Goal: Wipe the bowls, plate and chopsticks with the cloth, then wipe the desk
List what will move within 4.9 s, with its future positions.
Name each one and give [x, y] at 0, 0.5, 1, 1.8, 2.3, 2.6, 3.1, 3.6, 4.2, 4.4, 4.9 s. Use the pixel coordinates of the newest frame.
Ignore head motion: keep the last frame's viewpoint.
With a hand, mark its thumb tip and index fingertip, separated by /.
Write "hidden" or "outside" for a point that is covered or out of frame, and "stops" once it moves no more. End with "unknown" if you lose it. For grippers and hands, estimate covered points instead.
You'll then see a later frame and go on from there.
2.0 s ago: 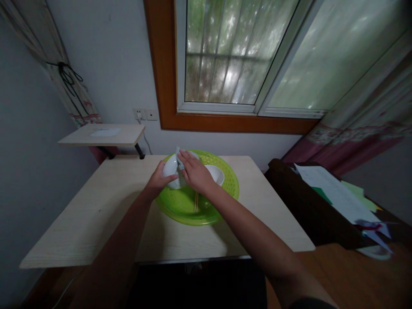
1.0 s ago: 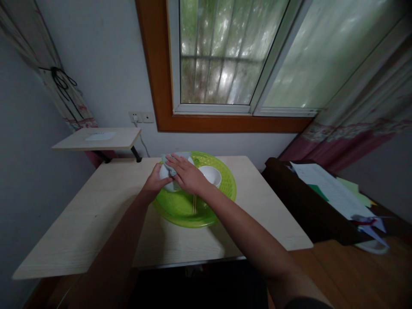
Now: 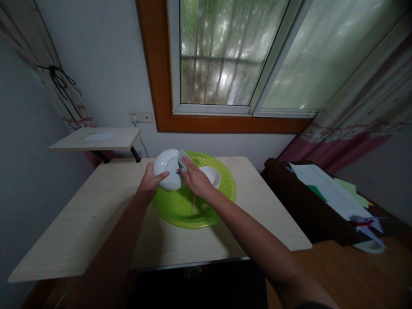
gray cloth: [183, 160] [186, 158] [187, 158] [193, 162] [186, 161] [169, 165] [192, 164] [175, 163] [186, 166] [178, 163] [193, 164]
right hand: [181, 172]/[179, 159] [183, 162]/[181, 153] [185, 159]/[181, 152] [187, 168]/[186, 160] [186, 165]/[180, 154] [172, 175]/[160, 161] [190, 168]/[187, 156] [180, 176]/[168, 159] [189, 178]/[183, 160] [181, 182]/[168, 164] [193, 168]/[188, 165]

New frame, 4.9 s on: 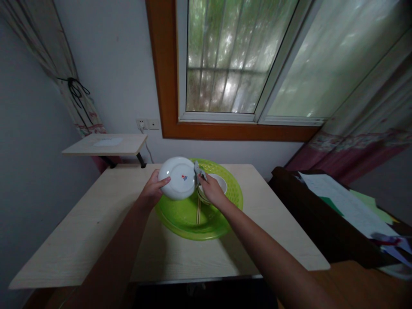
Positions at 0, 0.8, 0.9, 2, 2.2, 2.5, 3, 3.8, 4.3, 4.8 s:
gray cloth: [199, 172] [190, 165] [196, 167] [181, 167] [188, 165] [198, 167] [179, 168] [197, 167] [201, 171] hidden
right hand: [199, 175]/[194, 172] [189, 170]/[185, 160] [195, 170]/[190, 163] [184, 176]/[176, 161] [188, 172]/[184, 160] [196, 171]/[192, 166] [180, 176]/[174, 161] [195, 172]/[192, 163] [197, 173]/[194, 169] unknown

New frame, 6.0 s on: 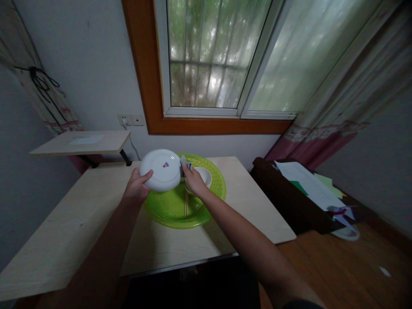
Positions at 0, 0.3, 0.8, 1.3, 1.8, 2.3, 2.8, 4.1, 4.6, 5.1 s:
gray cloth: [185, 164] [173, 158] [181, 171] [171, 171] [169, 175] [177, 181] [165, 172] [170, 172] [170, 175] [173, 185]
right hand: [183, 164]/[178, 168] [170, 160]/[168, 152] [182, 183]/[177, 172] [165, 188]/[164, 169] [161, 204]/[156, 182] [173, 184]/[169, 181] [162, 181]/[159, 169] [164, 189]/[160, 173] [167, 187]/[161, 174] [172, 186]/[169, 181]

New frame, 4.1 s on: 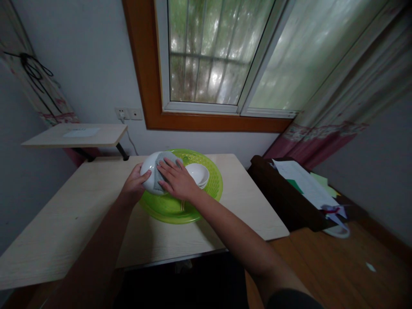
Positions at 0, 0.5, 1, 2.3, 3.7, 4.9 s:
gray cloth: [166, 167] [167, 170] [170, 181] [163, 174] [165, 178] [168, 169]
left hand: [153, 171]/[149, 164] [152, 171]/[149, 165] [145, 167]/[141, 163] [150, 170]/[147, 165] [142, 166]/[141, 163] [145, 168]/[144, 163]
right hand: [160, 184]/[156, 168] [163, 182]/[157, 169] [168, 181]/[166, 176] [161, 188]/[153, 174] [164, 188]/[157, 182] [171, 175]/[170, 160]

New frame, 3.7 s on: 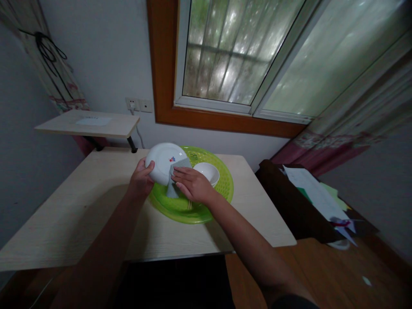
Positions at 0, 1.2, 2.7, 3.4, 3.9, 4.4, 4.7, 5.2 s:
white floral plate: [165, 164] [168, 166] [173, 173] [172, 171] [173, 170] [172, 170] [169, 166] [168, 163]
gray cloth: [178, 175] [181, 167] [178, 158] [177, 155] [186, 157] [177, 155] [189, 162] [195, 182]
left hand: [156, 161]/[154, 158] [159, 163]/[157, 158] [168, 173]/[164, 164] [167, 172]/[163, 163] [168, 172]/[163, 164] [165, 171]/[160, 163] [160, 165]/[155, 161] [158, 163]/[156, 158]
right hand: [177, 185]/[170, 179] [183, 173]/[183, 157] [177, 171]/[167, 157] [176, 166]/[168, 153] [190, 161]/[183, 149] [176, 168]/[167, 154] [192, 169]/[186, 156] [200, 187]/[190, 178]

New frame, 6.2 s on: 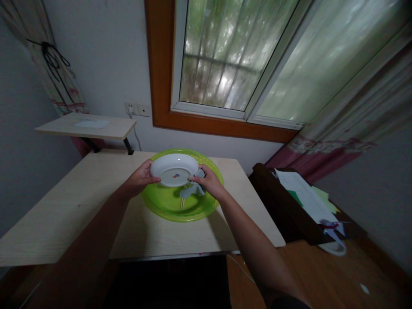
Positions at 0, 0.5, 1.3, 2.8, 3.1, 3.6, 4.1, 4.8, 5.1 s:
white floral plate: [174, 170] [173, 169] [166, 165] [170, 171] [170, 171] [171, 171] [171, 171] [167, 173] [163, 172]
gray cloth: [193, 186] [192, 181] [204, 169] [175, 181] [180, 173] [199, 157] [172, 175] [172, 162] [171, 162]
left hand: [161, 180]/[158, 168] [155, 166]/[155, 160] [155, 173]/[153, 162] [164, 179]/[160, 163] [162, 179]/[159, 162] [163, 179]/[160, 162] [163, 178]/[159, 162] [158, 169]/[159, 160] [151, 164]/[155, 160]
right hand: [190, 178]/[193, 172] [196, 180]/[191, 178] [211, 166]/[209, 149] [180, 176]/[179, 177] [187, 166]/[189, 167] [203, 147]/[207, 149] [171, 178]/[170, 178] [170, 172]/[163, 161] [166, 182]/[159, 175]

